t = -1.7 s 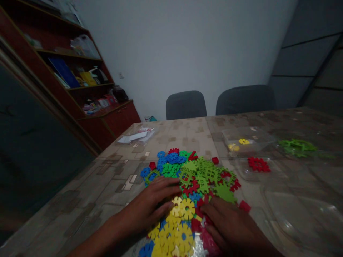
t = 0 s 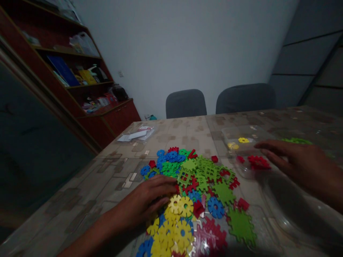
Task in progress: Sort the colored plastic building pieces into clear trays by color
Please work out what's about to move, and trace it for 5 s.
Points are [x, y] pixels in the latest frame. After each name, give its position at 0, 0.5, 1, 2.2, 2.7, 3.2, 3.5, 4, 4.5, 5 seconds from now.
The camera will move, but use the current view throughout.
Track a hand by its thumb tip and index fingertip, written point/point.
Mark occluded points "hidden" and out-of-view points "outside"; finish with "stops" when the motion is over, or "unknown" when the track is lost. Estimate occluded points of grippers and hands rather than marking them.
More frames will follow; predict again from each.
red square lattice piece: hidden hidden hidden hidden [190, 231] [188, 213] [188, 203] [188, 203] [188, 203] [185, 211]
left hand: [168, 200]/[180, 192] [168, 224]/[188, 206] [173, 202]/[183, 200] outside/[174, 221] outside outside/[198, 253] [168, 192]/[170, 168] [155, 175]/[161, 166] [163, 175]/[168, 167] [168, 186]/[176, 182]

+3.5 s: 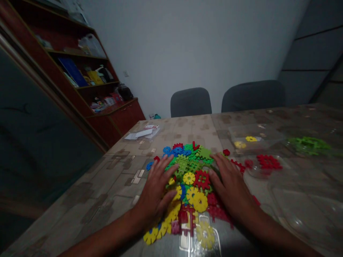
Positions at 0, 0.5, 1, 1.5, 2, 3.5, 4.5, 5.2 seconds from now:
red square lattice piece: [202, 180] [202, 180] [202, 180] [193, 207] [269, 150] [261, 161] stops
green square lattice piece: hidden [208, 202] [208, 202] [208, 202] [208, 202] [221, 206] [309, 144] hidden
green square lattice piece: hidden hidden hidden hidden [199, 206] [201, 203] [200, 198] [198, 201]
left hand: [176, 188]/[178, 166] [163, 172]/[168, 164] [171, 172]/[176, 165] [176, 183]/[184, 179] [178, 177]/[188, 176] [197, 220]/[204, 207] [191, 202]/[200, 199] [194, 205]/[196, 200]
right hand: [210, 170]/[209, 157] [227, 198]/[217, 180] [229, 200]/[217, 184] [203, 213]/[194, 208] [277, 152]/[270, 151] [231, 209]/[217, 206] [333, 128]/[327, 124] [212, 217]/[201, 203]

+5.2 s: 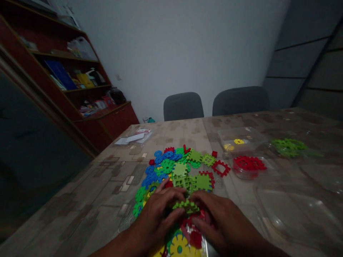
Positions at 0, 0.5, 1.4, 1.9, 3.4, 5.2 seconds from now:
green square lattice piece: [186, 206] [213, 189] [196, 205] [225, 177] [290, 146] hidden
left hand: [182, 211]/[185, 205] [176, 197]/[183, 180] [189, 200]/[188, 202] [174, 190]/[184, 187] [165, 191]/[169, 169] [151, 188]/[158, 181]
right hand: [199, 222]/[189, 208] [219, 178]/[214, 181] [203, 217]/[196, 211] [232, 172]/[234, 178] [259, 220]/[237, 199] unknown

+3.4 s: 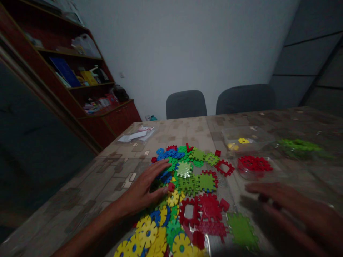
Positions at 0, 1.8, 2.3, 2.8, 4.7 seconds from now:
yellow flower disc: [183, 247] hidden hidden [202, 245] hidden
left hand: [167, 189]/[172, 167] [153, 186]/[160, 179] [154, 189]/[161, 183] [154, 191]/[162, 185] [153, 199]/[164, 192]

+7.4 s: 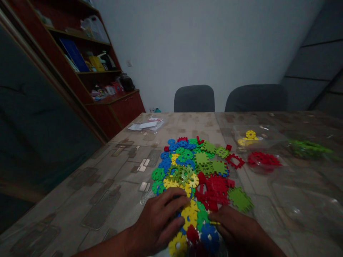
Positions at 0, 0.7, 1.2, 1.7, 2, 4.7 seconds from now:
yellow flower disc: [192, 180] [195, 183] [194, 187] [215, 185] [240, 173] [253, 137]
left hand: [181, 219]/[191, 202] [170, 174]/[178, 168] [172, 174]/[181, 171] [173, 175]/[182, 174] [178, 184]/[189, 179] [165, 210]/[177, 193]
right hand: [219, 223]/[206, 225] [197, 185]/[193, 176] [195, 191]/[191, 178] [218, 185]/[218, 185] [239, 168]/[232, 169] unknown

